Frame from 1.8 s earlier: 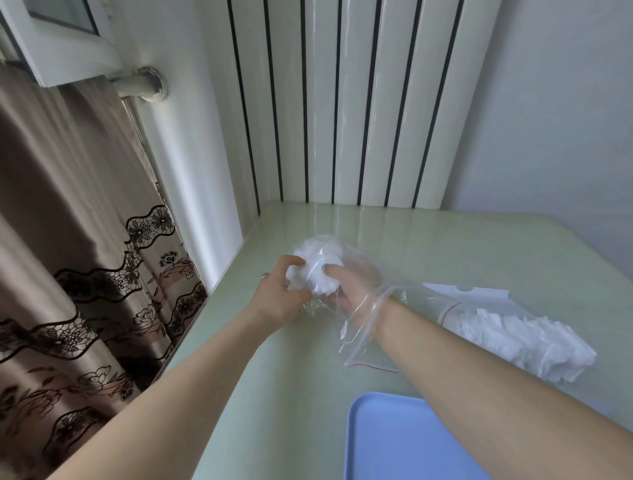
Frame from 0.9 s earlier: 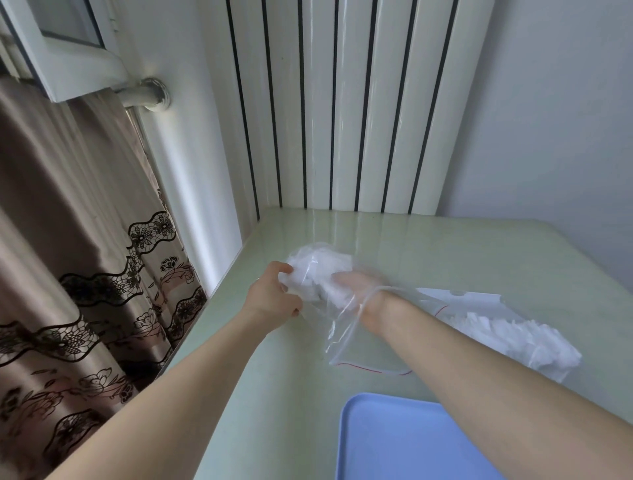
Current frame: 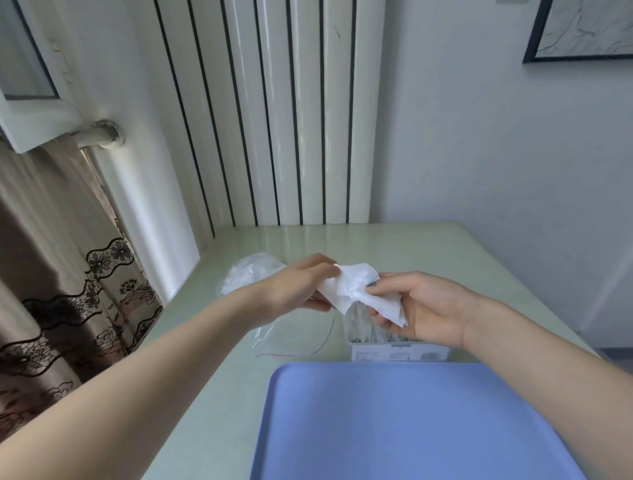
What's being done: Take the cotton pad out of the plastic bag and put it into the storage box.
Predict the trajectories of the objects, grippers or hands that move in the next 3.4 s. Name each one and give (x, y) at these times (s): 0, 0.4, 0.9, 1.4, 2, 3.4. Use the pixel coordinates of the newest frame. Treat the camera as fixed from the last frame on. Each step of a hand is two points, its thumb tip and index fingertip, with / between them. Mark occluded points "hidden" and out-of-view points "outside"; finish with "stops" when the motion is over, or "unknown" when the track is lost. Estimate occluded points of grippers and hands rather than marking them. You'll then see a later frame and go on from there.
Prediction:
bunch of white cotton pads: (361, 292) (375, 291) (367, 304) (375, 292) (377, 295) (357, 318)
left hand: (334, 272)/(343, 276) (324, 287)/(335, 277) (340, 284)/(348, 286) (351, 288)/(361, 287) (363, 292)/(365, 284) (348, 333)/(346, 346)
right hand: (365, 293)/(355, 291) (382, 294)/(371, 287) (371, 310)/(359, 303) (383, 293)/(380, 276) (383, 287)/(391, 281) (363, 312)/(361, 303)

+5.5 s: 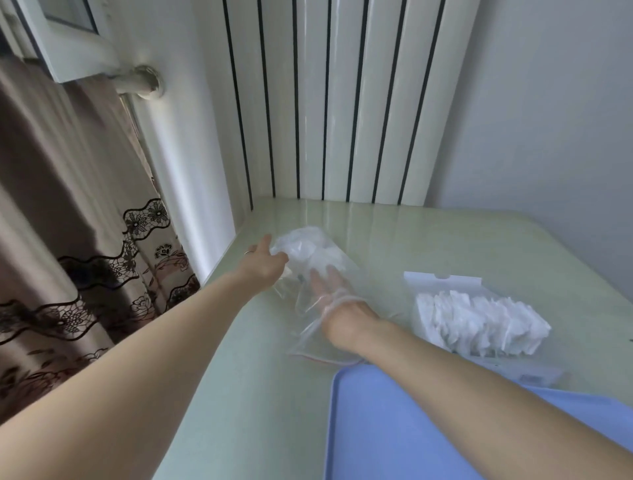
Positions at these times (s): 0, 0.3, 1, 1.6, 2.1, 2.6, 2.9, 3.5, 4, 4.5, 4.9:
clear plastic zip bag: (318, 289) (325, 288) (324, 286) (453, 316) stops
bunch of white cotton pads: hidden hidden (352, 309) (479, 313) (482, 303) (487, 303) (490, 308) (477, 327) (447, 326) (446, 339) (449, 342)
left hand: (281, 253)/(267, 231) (285, 249)/(292, 237) (276, 263)/(279, 246) (465, 305)/(460, 287) (476, 284)/(487, 295) (476, 290)/(472, 281) (456, 291)/(449, 283) (435, 337)/(421, 313) (432, 337)/(420, 314) (429, 335)/(423, 314) (425, 334)/(421, 313)
right hand: (326, 302)/(312, 266) (311, 256)/(314, 241) (350, 324)/(357, 312) (474, 325)/(457, 304) (496, 294)/(466, 293) (501, 300)/(478, 296) (501, 303)/(486, 301) (493, 325)/(479, 309) (471, 330)/(465, 325) (456, 339)/(464, 346) (453, 336)/(458, 346)

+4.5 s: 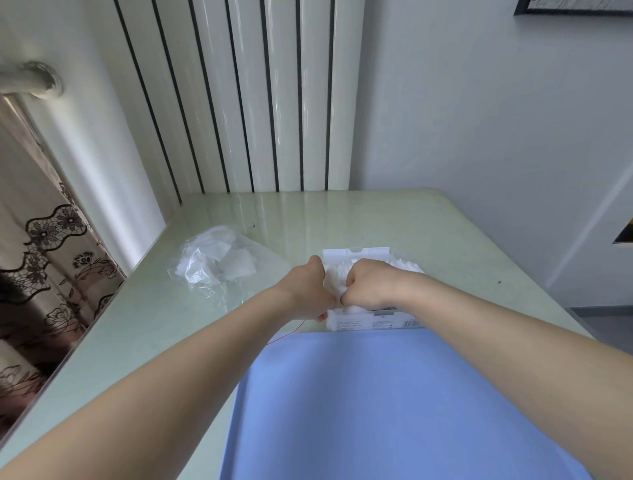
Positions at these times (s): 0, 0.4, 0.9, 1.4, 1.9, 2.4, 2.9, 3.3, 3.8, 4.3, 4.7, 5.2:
clear plastic zip bag: (234, 269) (234, 269) (234, 269) (234, 269) (219, 284) (226, 280) (236, 285) (233, 291) (226, 273) stops
bunch of white cotton pads: hidden hidden hidden hidden hidden hidden (237, 286) (281, 312) (364, 272) (363, 262) (361, 262) (363, 255)
left hand: (329, 299)/(325, 282) (325, 298)/(324, 282) (320, 295)/(324, 282) (308, 266)/(314, 261) (194, 256)/(180, 238) (200, 258)/(196, 244) (207, 262)/(200, 250) (184, 265)/(174, 243) (350, 255)/(347, 259) (338, 263)/(342, 266) (333, 255)/(346, 262) (322, 252)/(332, 260)
right hand: (350, 299)/(355, 303) (346, 296)/(351, 303) (346, 277)/(341, 300) (336, 267)/(336, 281) (283, 324)/(257, 311) (234, 268)/(230, 263) (246, 291)/(246, 288) (286, 319)/(282, 310) (372, 265)/(363, 261) (375, 257)/(371, 256) (375, 257)/(373, 256) (385, 235)/(389, 240)

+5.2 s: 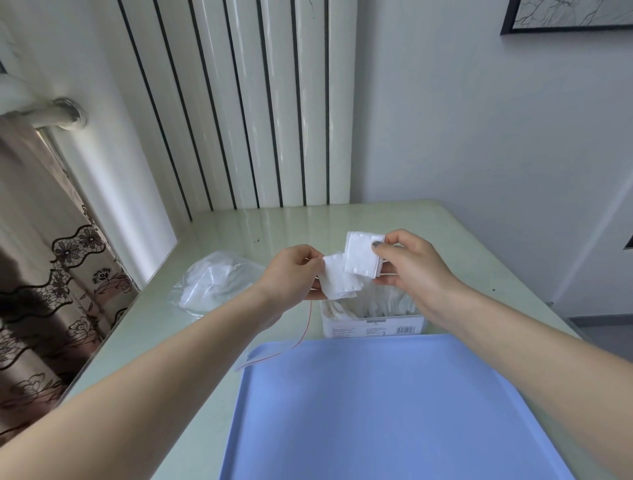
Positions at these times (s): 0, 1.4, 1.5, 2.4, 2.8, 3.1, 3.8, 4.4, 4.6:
clear plastic zip bag: (226, 284) (226, 284) (226, 284) (226, 284) (226, 284) (226, 284) (226, 284) (226, 310) (229, 309)
bunch of white cotton pads: (352, 265) (353, 271) (363, 268) (347, 308) (347, 314) (349, 309) (344, 312) stops
left hand: (316, 264)/(325, 271) (331, 266)/(329, 253) (328, 263)/(327, 254) (343, 307)/(323, 287) (340, 305)/(324, 288) (338, 304)/(325, 288) (319, 271)/(317, 265) (213, 271)/(209, 262) (211, 271)/(207, 259)
right hand: (373, 247)/(377, 251) (358, 272)/(349, 271) (369, 267)/(365, 265) (349, 307)/(350, 306) (352, 303)/(355, 313) (359, 303)/(369, 307) (346, 274)/(352, 294) (268, 342)/(248, 329) (246, 335)/(226, 315)

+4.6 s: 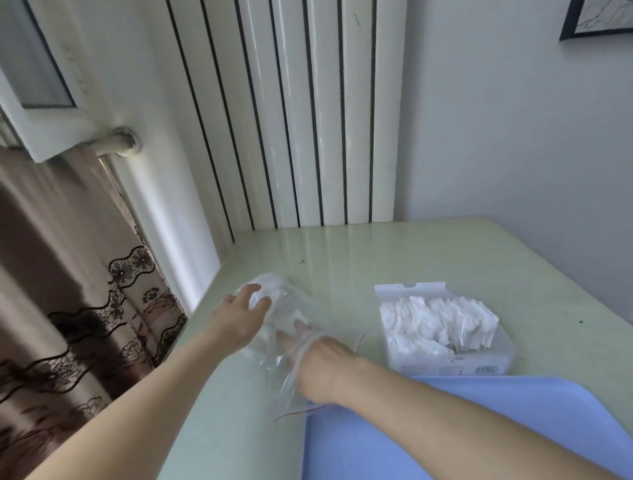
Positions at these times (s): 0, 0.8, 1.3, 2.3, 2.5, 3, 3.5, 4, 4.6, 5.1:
clear plastic zip bag: (292, 341) (289, 340) (287, 334) (295, 335) (294, 336) (314, 327) stops
bunch of white cotton pads: hidden hidden (275, 297) (287, 324) (290, 327) (356, 365) (438, 313) (440, 310) (435, 307) (443, 312)
left hand: (266, 297)/(259, 284) (242, 298)/(251, 288) (247, 303)/(254, 292) (253, 306)/(254, 292) (254, 305)/(253, 292) (280, 287)/(283, 261) (427, 298)/(422, 301) (418, 313)/(429, 299) (421, 296)/(426, 301) (419, 299)/(413, 287)
right hand: (303, 367)/(280, 343) (282, 326)/(274, 311) (273, 299)/(272, 290) (289, 319)/(286, 308) (298, 328)/(298, 315) (366, 363)/(372, 364) (453, 304)/(438, 297) (453, 294)/(452, 293) (450, 297)/(440, 297) (463, 309)/(461, 290)

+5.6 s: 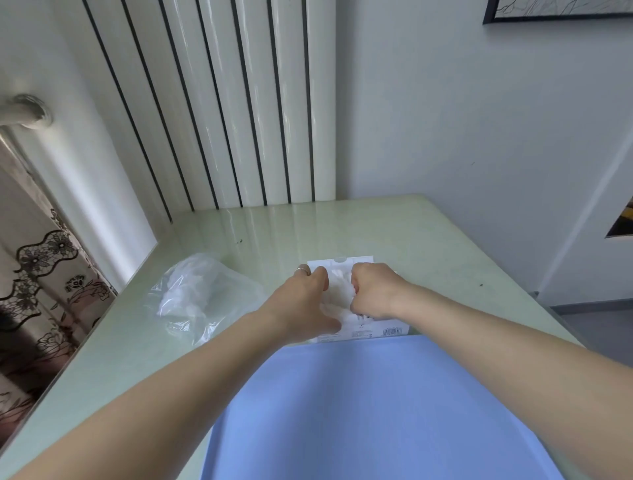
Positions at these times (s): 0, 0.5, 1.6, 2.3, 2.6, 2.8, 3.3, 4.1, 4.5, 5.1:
clear plastic zip bag: (208, 300) (208, 300) (219, 313) (231, 315) (229, 314) (227, 308) (209, 299) stops
bunch of white cotton pads: hidden hidden (193, 291) (204, 292) (221, 301) (239, 334) (314, 287) (317, 280) (316, 281) (321, 266)
left hand: (335, 322)/(324, 289) (330, 320)/(320, 283) (178, 304)/(189, 285) (192, 305)/(198, 285) (186, 312)/(190, 289) (178, 312)/(180, 293) (284, 257)/(285, 245) (310, 285)/(318, 270) (310, 282)/(308, 266) (313, 264)/(314, 248)
right hand: (361, 305)/(357, 298) (351, 297)/(353, 299) (207, 302)/(191, 282) (207, 296)/(207, 283) (227, 304)/(228, 302) (238, 334)/(243, 334) (314, 285)/(310, 279) (332, 275)/(322, 244) (333, 282)/(336, 278) (330, 262)/(339, 264)

